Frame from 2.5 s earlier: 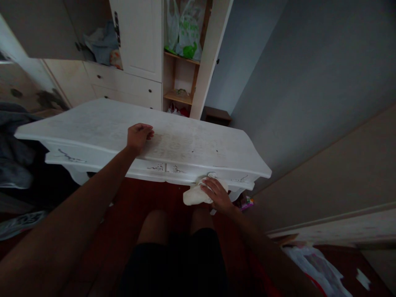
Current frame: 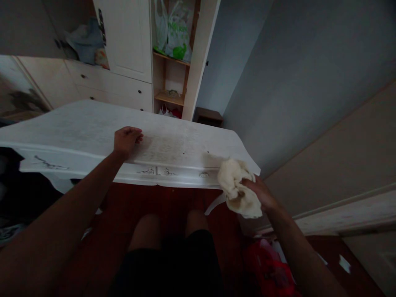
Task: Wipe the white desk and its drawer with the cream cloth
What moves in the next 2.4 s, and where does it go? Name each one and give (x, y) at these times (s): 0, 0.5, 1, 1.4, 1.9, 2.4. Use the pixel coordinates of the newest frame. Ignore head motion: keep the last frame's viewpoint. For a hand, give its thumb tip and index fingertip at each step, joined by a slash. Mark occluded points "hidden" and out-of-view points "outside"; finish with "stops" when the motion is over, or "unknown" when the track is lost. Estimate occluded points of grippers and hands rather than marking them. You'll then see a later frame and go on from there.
cream cloth: (238, 187) (198, 148) (197, 147) (202, 147) stops
right hand: (238, 180)/(235, 174) (202, 147)/(204, 142) (203, 145)/(208, 136) (232, 174)/(228, 179) (207, 173)/(199, 179) (205, 179)/(200, 185)

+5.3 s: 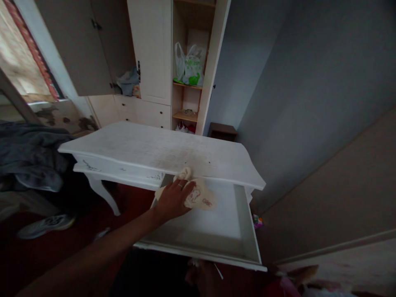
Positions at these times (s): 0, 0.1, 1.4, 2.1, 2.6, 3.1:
cream cloth: (193, 191) (184, 192) (222, 188) (235, 200) (213, 212) (187, 226)
white desk drawer: (204, 219) (204, 220) (199, 218) (199, 215) (198, 214) (202, 216)
left hand: (191, 203)/(195, 182) (184, 206)/(188, 186) (225, 185)/(217, 176) (234, 208)/(238, 196) unknown
right hand: (194, 250)/(187, 256) (198, 253)/(189, 263) (201, 255)/(190, 262) (200, 254)/(189, 262) (201, 254)/(189, 264) (202, 254)/(191, 265)

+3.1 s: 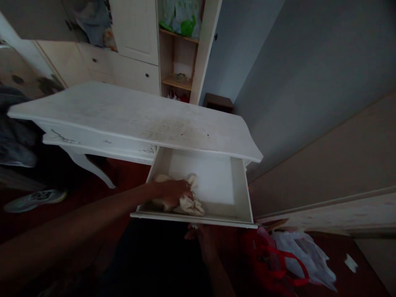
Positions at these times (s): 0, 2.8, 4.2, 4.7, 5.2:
cream cloth: (185, 197) (231, 165) (172, 173) (162, 165) (161, 168)
left hand: (170, 201)/(188, 202) (227, 165)/(229, 156) (164, 172)/(183, 169) (151, 163)/(168, 154) (149, 167)/(166, 156)

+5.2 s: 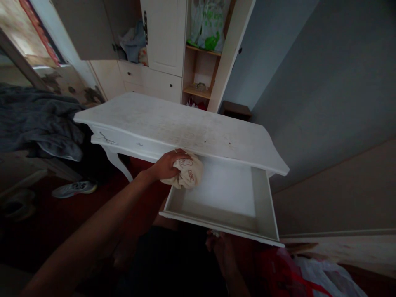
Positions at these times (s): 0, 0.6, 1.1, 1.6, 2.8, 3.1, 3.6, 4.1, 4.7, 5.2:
cream cloth: (186, 171) (187, 171) (187, 171) (186, 173) (183, 184) (178, 204) (219, 228) (285, 229) (271, 180) (221, 194)
white desk drawer: (222, 200) (222, 199) (222, 198) (222, 198) (222, 198) (222, 198) (219, 190) (212, 191) (211, 192) (220, 194)
left hand: (176, 169)/(192, 160) (176, 169)/(191, 160) (177, 170)/(191, 160) (176, 173)/(191, 164) (169, 182)/(187, 173) (163, 197)/(185, 190) (211, 227)/(226, 215) (281, 225)/(292, 214) (268, 177)/(274, 169) (215, 186)/(224, 179)

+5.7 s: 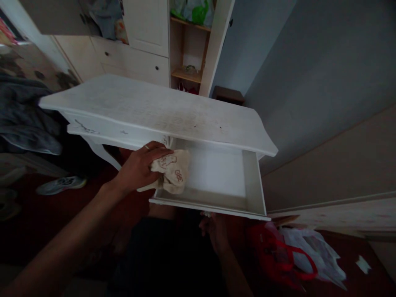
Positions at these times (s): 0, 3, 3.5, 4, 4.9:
cream cloth: (171, 170) (184, 114) stops
white desk drawer: (213, 177) (208, 176) (210, 176) (213, 175) (214, 160)
left hand: (158, 169)/(173, 154) (187, 112)/(183, 101) stops

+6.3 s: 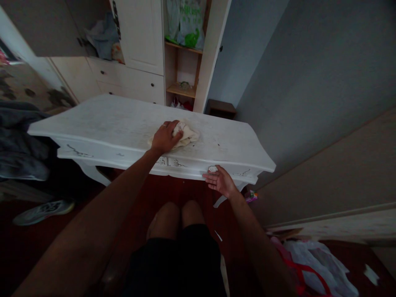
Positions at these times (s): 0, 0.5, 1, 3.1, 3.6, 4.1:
cream cloth: (183, 134) (182, 132) (182, 140) (237, 183) (248, 183) (220, 184)
left hand: (182, 132)/(179, 121) (186, 137)/(177, 120) (178, 145)/(176, 131) (237, 173)/(239, 174) (253, 173)/(253, 173) (214, 176)/(213, 174)
right hand: (216, 166)/(210, 172) (252, 145)/(251, 149) (258, 144)/(254, 149) stops

